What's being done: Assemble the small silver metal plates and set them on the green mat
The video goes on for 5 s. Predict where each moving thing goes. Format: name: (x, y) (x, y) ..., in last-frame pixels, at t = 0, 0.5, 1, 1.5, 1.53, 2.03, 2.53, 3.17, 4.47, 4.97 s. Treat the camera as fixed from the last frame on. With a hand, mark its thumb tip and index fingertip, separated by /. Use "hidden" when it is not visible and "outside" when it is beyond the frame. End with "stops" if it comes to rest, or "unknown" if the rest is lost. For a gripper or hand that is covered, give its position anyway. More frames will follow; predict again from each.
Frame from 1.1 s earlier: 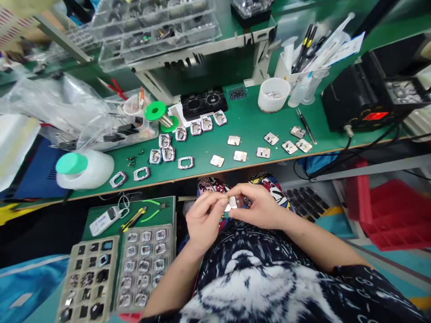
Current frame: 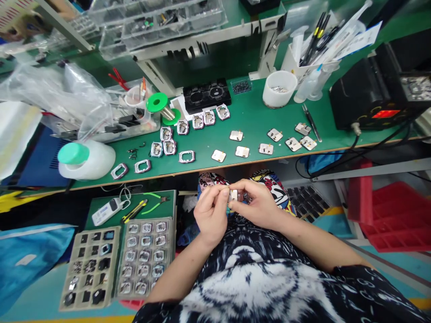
left hand: (226, 191)/(230, 192) (228, 192)/(231, 191) (228, 198)/(232, 191) (228, 201)/(233, 197) (228, 201)/(233, 197) (227, 199)/(230, 200) (224, 198)/(228, 202) (208, 184)/(211, 190) (227, 207)/(225, 207) (224, 205)/(221, 204)
right hand: (230, 202)/(227, 192) (232, 194)/(229, 188) (233, 194)/(228, 188) (232, 199)/(228, 192) (232, 199)/(227, 192) (233, 196)/(227, 192) (230, 195)/(225, 191) (231, 196)/(227, 191) (230, 200)/(223, 197) (228, 199)/(226, 192)

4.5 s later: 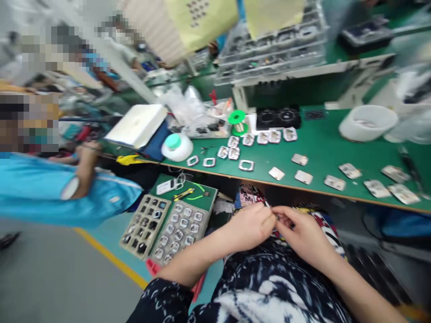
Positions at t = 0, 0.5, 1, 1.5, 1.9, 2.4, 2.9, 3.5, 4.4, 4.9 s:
small silver metal plate: hidden (275, 214) (274, 215) (273, 217) (269, 214) (268, 213) (271, 214) (272, 214) (309, 195) (319, 161)
left hand: (272, 226)/(268, 224) (270, 222)/(265, 220) (273, 227)/(266, 222) (267, 219)/(265, 221) (262, 218)/(266, 223) (261, 216)/(265, 223) (266, 217)/(270, 216) (269, 219)/(272, 219) (266, 203)/(264, 211) (274, 218)/(275, 220)
right hand: (276, 220)/(268, 214) (273, 218)/(271, 210) (271, 220)/(270, 213) (270, 217)/(270, 209) (272, 218)/(265, 212) (272, 218)/(265, 211) (274, 217)/(269, 211) (276, 220)/(269, 211) (317, 201)/(313, 189) (329, 168)/(320, 155)

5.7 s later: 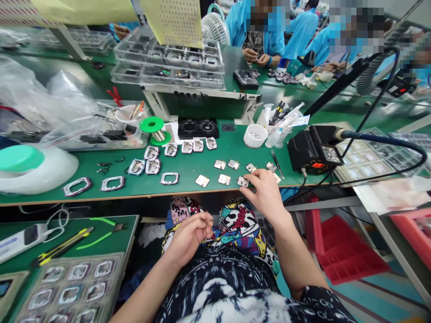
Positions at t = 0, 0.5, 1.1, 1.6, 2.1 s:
small silver metal plate: (243, 181) (242, 183) (221, 207) (212, 216) (218, 209)
right hand: (241, 185)/(243, 176) (239, 186)/(241, 179) (222, 218)/(222, 202) (213, 220)/(213, 210) (218, 216)/(219, 205)

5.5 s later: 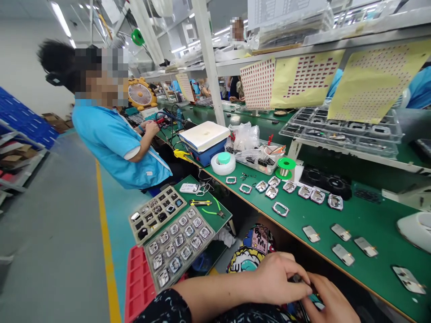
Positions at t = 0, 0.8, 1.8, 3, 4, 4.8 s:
small silver metal plate: hidden (308, 280) (304, 287) (301, 288) (301, 282) (297, 282)
left hand: (313, 295)/(313, 287) (299, 277)/(300, 272) (295, 284)/(293, 288) (280, 275)/(277, 275) (258, 191)/(256, 191) (291, 278)/(294, 283)
right hand: (305, 288)/(302, 277) (301, 279)/(309, 273) (299, 290)/(300, 281) (298, 292)/(298, 282) (300, 284)/(299, 274) (290, 289)/(294, 271)

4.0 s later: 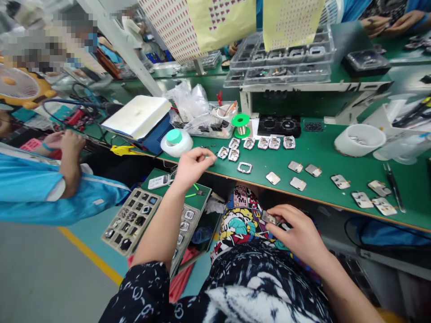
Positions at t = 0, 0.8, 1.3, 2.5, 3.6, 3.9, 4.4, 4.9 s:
small silver metal plate: (269, 218) (264, 221) (264, 227) (261, 219) stops
left hand: (214, 157)/(213, 158) (259, 220)/(262, 223) (256, 225)/(264, 227) (256, 211)/(256, 218) (252, 213)/(254, 206) (255, 222)/(259, 218) (255, 225)/(255, 227) (255, 220)/(256, 222)
right hand: (268, 220)/(266, 213) (260, 228)/(260, 214) (261, 232)/(259, 214) (260, 224)/(263, 207) (263, 225)/(263, 213) (260, 226)/(261, 216) (261, 228)/(266, 228) (260, 226)/(267, 227)

